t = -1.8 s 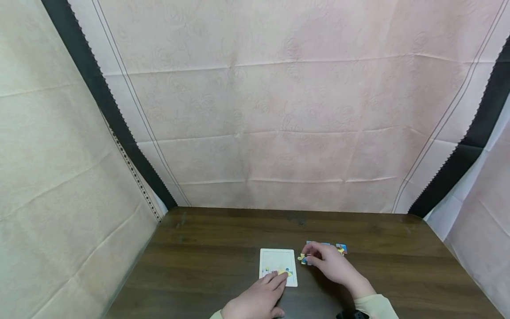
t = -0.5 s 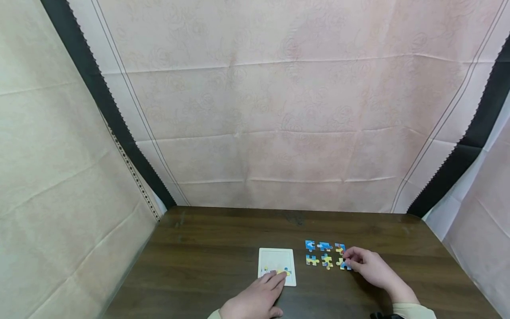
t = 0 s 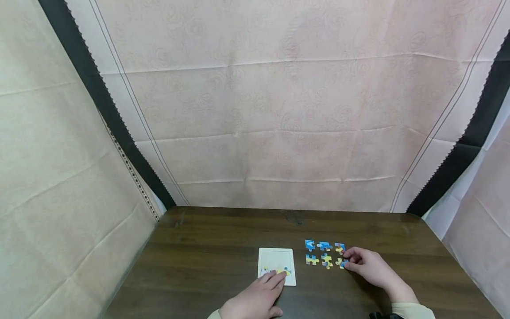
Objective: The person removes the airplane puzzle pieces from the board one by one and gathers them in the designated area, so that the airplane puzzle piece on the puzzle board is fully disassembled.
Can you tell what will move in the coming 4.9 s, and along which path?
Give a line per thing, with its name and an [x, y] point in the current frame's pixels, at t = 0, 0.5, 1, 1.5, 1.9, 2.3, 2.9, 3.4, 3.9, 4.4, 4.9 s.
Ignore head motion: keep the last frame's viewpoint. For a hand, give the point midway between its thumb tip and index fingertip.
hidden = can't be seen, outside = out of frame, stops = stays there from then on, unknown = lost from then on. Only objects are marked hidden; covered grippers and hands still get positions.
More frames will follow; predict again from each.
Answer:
right hand: [343, 262] [343, 263] [343, 263] [343, 263] [339, 257] [290, 266] [286, 272] [283, 265] [263, 260] stops

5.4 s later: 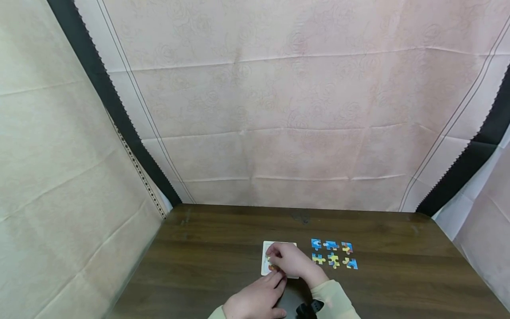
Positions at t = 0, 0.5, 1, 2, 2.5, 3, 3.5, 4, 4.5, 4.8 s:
white and red corner puzzle piece: [269, 265] [270, 264] [276, 257] [318, 268] [319, 274] [319, 276] stops
right hand: [266, 259] [266, 262] [274, 252] [317, 263] [317, 270] [317, 271] [316, 275] [316, 278] [316, 277] [314, 272]

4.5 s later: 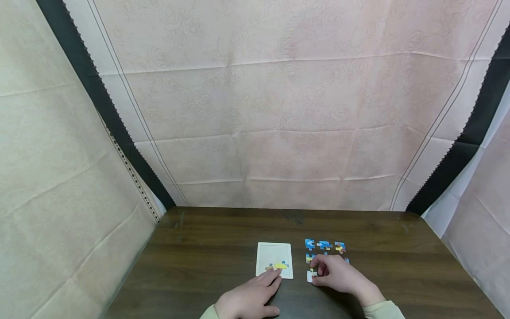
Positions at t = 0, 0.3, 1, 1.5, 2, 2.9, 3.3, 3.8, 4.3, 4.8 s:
white, yellow and orange puzzle piece: [274, 267] [274, 267] [274, 267] [274, 267] [274, 267] [273, 266] [275, 258] [281, 254] [302, 261] [325, 273]
right hand: [310, 276] [308, 272] [271, 262] [271, 262] [271, 262] [271, 263] [272, 254] [279, 249] [300, 256] [323, 269]

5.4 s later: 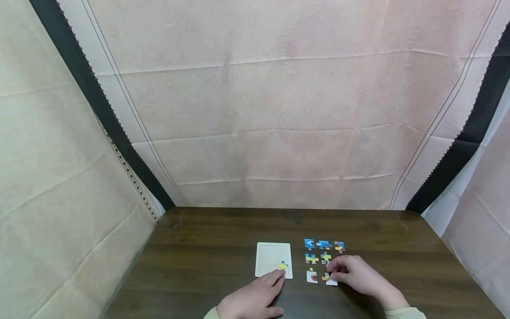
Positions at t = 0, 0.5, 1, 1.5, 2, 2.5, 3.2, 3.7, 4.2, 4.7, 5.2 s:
white and yellow corner puzzle piece: [284, 268] [284, 268] [284, 268] [284, 268] [284, 268] [284, 268] [283, 267] [284, 264] [286, 261] [298, 259] [323, 266]
right hand: [327, 276] [328, 282] [327, 282] [325, 279] [302, 266] [282, 261] [281, 262] [281, 262] [284, 260] [295, 255] [320, 260]

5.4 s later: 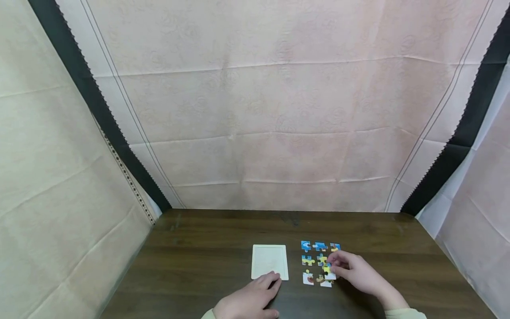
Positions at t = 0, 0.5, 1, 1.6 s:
white and yellow corner puzzle piece: [329, 271] [347, 281] [343, 281] [342, 281]
right hand: [327, 266] [345, 275] [340, 275] [339, 282]

